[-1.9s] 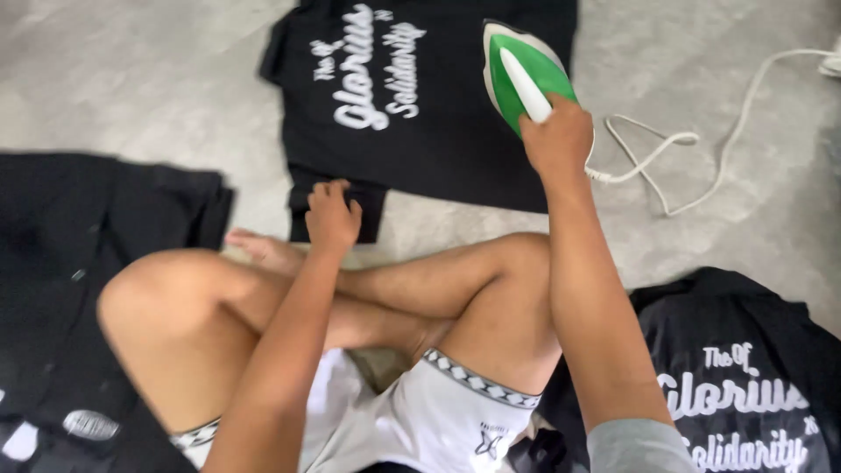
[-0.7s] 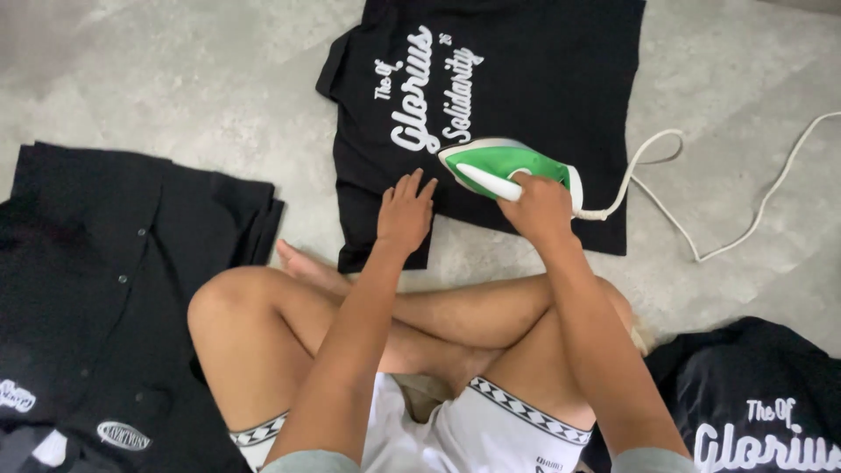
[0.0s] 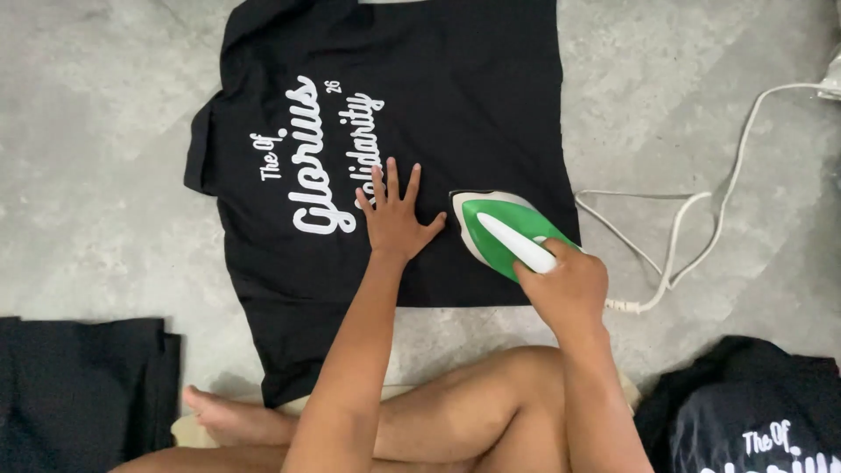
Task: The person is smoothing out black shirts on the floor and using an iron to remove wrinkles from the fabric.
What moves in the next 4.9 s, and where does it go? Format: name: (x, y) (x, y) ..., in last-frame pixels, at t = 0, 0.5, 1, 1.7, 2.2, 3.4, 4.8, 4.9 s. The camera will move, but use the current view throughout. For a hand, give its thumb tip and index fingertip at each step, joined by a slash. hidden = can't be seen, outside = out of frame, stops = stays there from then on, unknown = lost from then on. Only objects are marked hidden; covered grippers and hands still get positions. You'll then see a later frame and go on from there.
green and white iron: (513, 239) (516, 231) (471, 254) (475, 258) (408, 323) (286, 306) (318, 338) (320, 347)
black shirt with white lettering: (394, 147) (394, 147) (405, 130) (390, 178) (381, 174) (320, 188) (293, 268) (293, 268)
left hand: (444, 216)/(416, 166) (406, 212)/(383, 172) (295, 309)/(284, 313) (324, 355)/(306, 325) (369, 385)/(357, 349) (318, 416)/(317, 378) (245, 355)/(253, 348) (246, 355)/(252, 349)
right hand: (512, 257)/(536, 264) (524, 250)/(544, 255) (483, 268)/(501, 266) (483, 271)/(502, 267) (382, 341)/(412, 309) (244, 305)/(291, 285) (283, 362)/(314, 325) (294, 378)/(320, 337)

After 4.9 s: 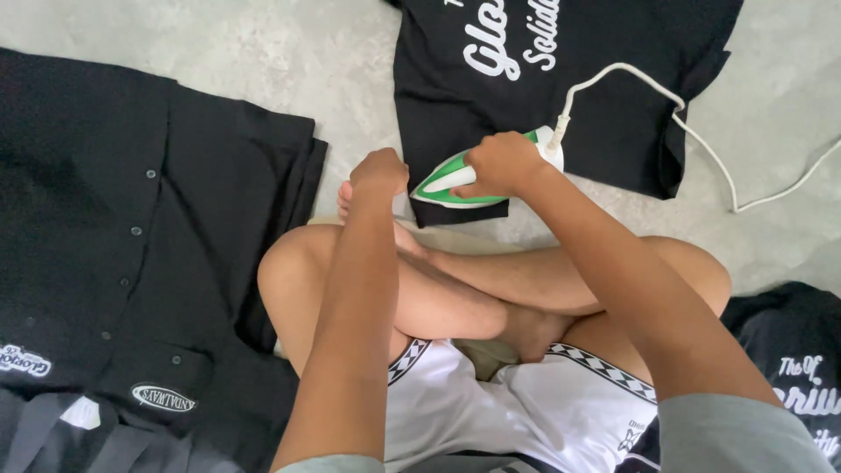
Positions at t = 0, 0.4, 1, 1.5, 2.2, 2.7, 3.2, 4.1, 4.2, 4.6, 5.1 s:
green and white iron: (481, 173) (480, 175) (484, 192) (489, 193) (547, 131) (488, 89) (470, 81) (463, 64) (472, 59) (469, 70) (456, 60)
black shirt with white lettering: (569, 37) (569, 37) (569, 37) (569, 37) (578, 5) outside outside outside outside outside outside
left hand: (398, 170)/(394, 171) (399, 167)/(391, 174) (405, 169)/(390, 167) (403, 166)/(393, 171) (436, 147)/(449, 118) (433, 165)/(436, 150) (433, 180)/(432, 161) (442, 134)/(423, 117) (441, 135)/(422, 118) (431, 131)/(401, 102) (434, 126)/(393, 98)
right hand: (455, 193)/(474, 169) (448, 192)/(471, 169) (454, 209)/(480, 189) (458, 203)/(484, 185) (524, 118)/(560, 109) (453, 93)/(479, 76) (440, 87)/(469, 72) (431, 69)/(461, 51) (439, 44)/(475, 41) (435, 77)/(468, 62) (420, 44)/(465, 55)

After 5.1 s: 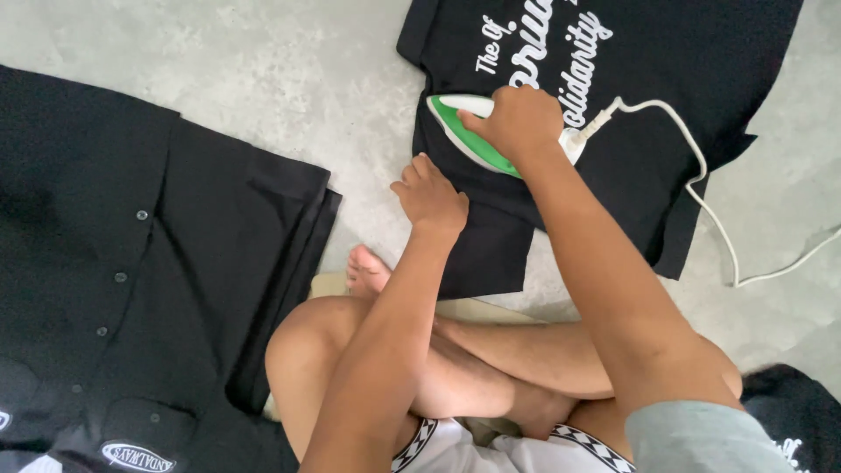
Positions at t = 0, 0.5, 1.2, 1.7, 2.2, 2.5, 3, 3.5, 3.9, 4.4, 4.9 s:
green and white iron: (497, 133) (546, 180) (564, 193) (557, 194) (655, 251) (609, 229) (631, 236) (720, 279) (682, 248) (725, 228) (721, 198)
left hand: (461, 190)/(420, 155) (462, 185)/(423, 160) (467, 192)/(426, 157) (469, 194)/(429, 157) (471, 196)/(430, 159) (470, 194)/(431, 155) (473, 199)/(434, 159) (576, 257)/(578, 232) (579, 264)/(577, 243) (578, 262)/(577, 241) (585, 262)/(585, 242)
right hand: (460, 112)/(507, 130) (515, 166)/(549, 162) (537, 178)/(567, 180) (531, 177)/(557, 177) (631, 240)/(657, 241) (587, 215)/(610, 217) (602, 224)/(624, 220) (702, 260)/(713, 263) (652, 242)/(668, 238) (709, 210)/(726, 219) (697, 178)/(717, 189)

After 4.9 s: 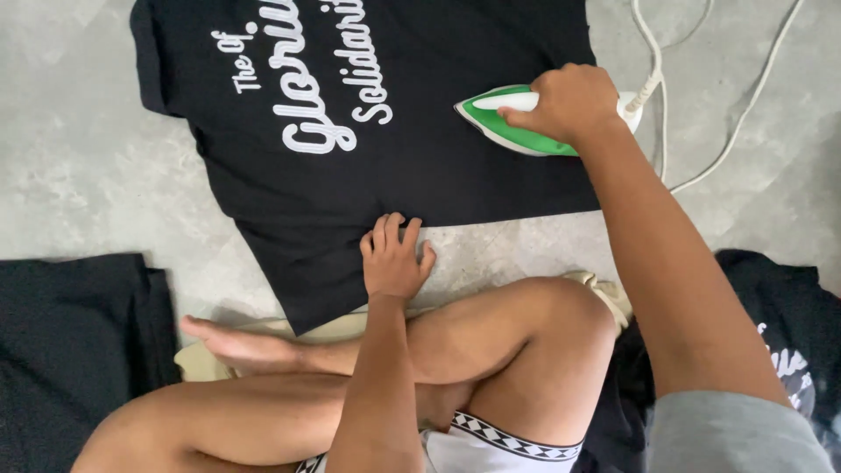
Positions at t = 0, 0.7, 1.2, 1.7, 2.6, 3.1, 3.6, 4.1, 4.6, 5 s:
green and white iron: (541, 120) (472, 101) (442, 124) (402, 119) (295, 105) (250, 99) (372, 97) (544, 142) (537, 190) (569, 110)
black shirt with white lettering: (394, 55) (394, 55) (394, 55) (394, 55) (394, 55) (394, 55) (394, 55) (394, 55) (372, 81) (374, 70)
left hand: (424, 244)/(417, 223) (424, 242)/(415, 220) (362, 216)/(348, 186) (329, 233)/(306, 207) (325, 236)/(299, 205) (326, 235)/(301, 205) (326, 237)/(300, 206) (329, 237)/(301, 208) (329, 258)/(301, 244) (415, 246)/(395, 204)
right hand: (501, 111)/(541, 108) (427, 111)/(466, 94) (401, 144)/(438, 116) (367, 147)/(403, 115) (239, 117)/(302, 95) (196, 107)/(258, 88) (317, 83)/(377, 68) (512, 132)/(551, 128) (499, 190)/(530, 177) (543, 85)/(585, 93)

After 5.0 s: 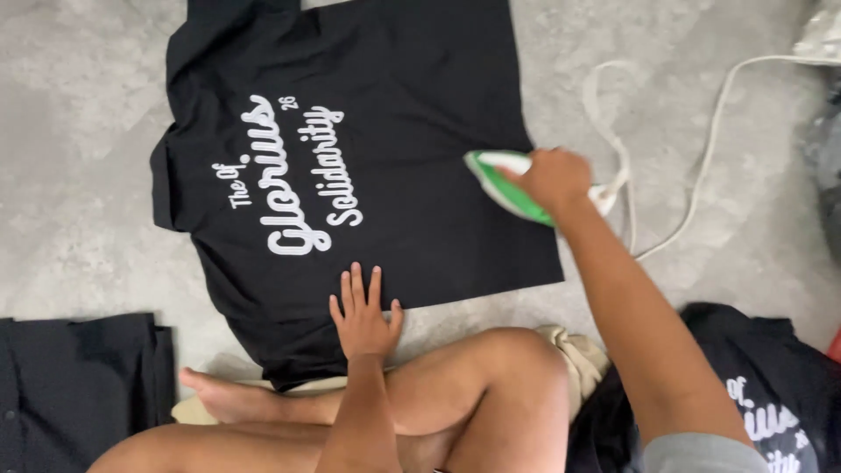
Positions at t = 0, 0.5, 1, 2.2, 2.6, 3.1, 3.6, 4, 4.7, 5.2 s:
green and white iron: (523, 185) (497, 161) (446, 169) (360, 184) (322, 186) (274, 192) (246, 185) (265, 180) (503, 191) (577, 236)
left hand: (395, 305)/(377, 268) (394, 303)/(377, 267) (393, 303)/(373, 267) (314, 296)/(301, 281) (311, 297)/(298, 282) (310, 297)/(299, 281) (309, 299)/(296, 281) (309, 299)/(297, 282) (312, 300)/(296, 283) (434, 273)/(434, 265)
right hand: (497, 167)/(537, 170) (460, 154)/(500, 149) (404, 180)/(438, 160) (320, 208)/(346, 178) (268, 200)/(307, 174) (221, 225)/(252, 189) (179, 188)/(234, 178) (204, 191)/(247, 172) (472, 164)/(511, 169) (587, 238)/(608, 247)

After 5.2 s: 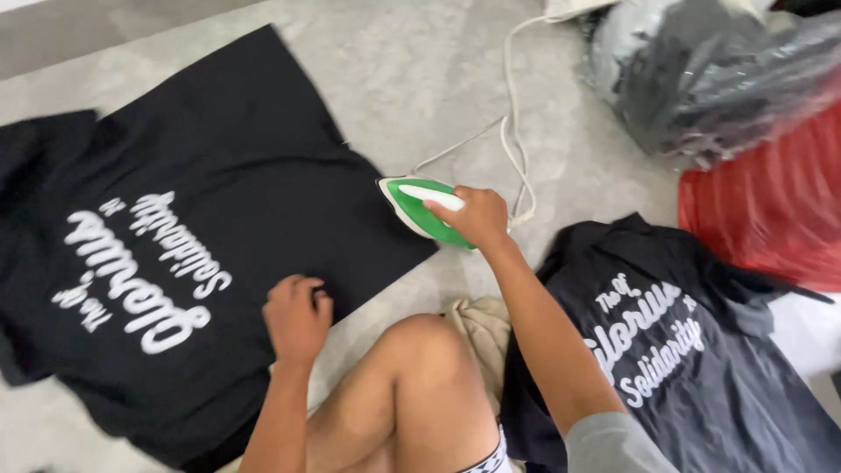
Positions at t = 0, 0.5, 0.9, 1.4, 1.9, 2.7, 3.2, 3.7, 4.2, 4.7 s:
green and white iron: (431, 210) (495, 224) (503, 222) (514, 221) stops
black shirt with white lettering: (208, 221) (208, 221) (208, 221) (209, 229) (214, 231) (220, 265) (220, 265) (221, 264) stops
left hand: (319, 293)/(317, 286) (436, 263)/(419, 259) (398, 271)/(397, 266) (188, 392)/(170, 386) (218, 387)/(194, 382) (279, 336)/(258, 314) (310, 322)/(288, 295) stops
right hand: (426, 206)/(454, 208) (528, 239)/(509, 248) (545, 246)/(552, 226) (368, 316)/(346, 291) (382, 280)/(377, 280) (380, 218)/(387, 211) (359, 195)/(368, 198) (353, 186)/(383, 187) (353, 177)/(354, 158) (313, 211)/(330, 176)

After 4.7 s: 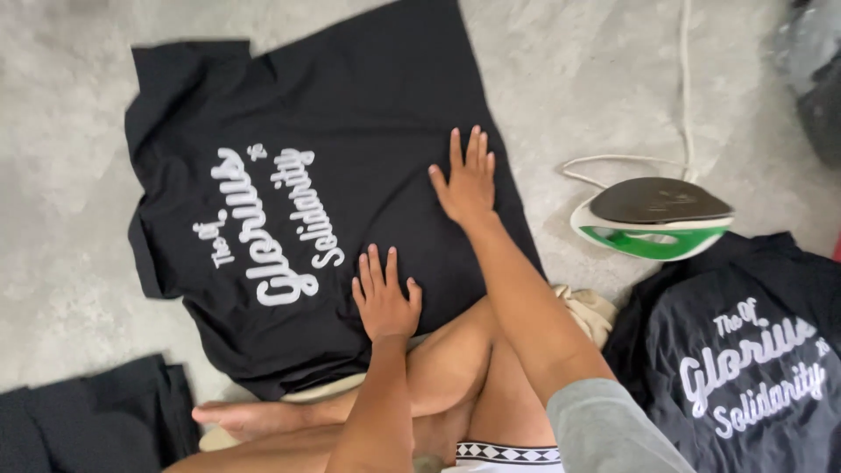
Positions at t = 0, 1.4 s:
green and white iron: (653, 219) (613, 212)
left hand: (411, 281)/(391, 249) (595, 248)/(591, 242)
right hand: (433, 168)/(456, 132) (617, 237)/(621, 230)

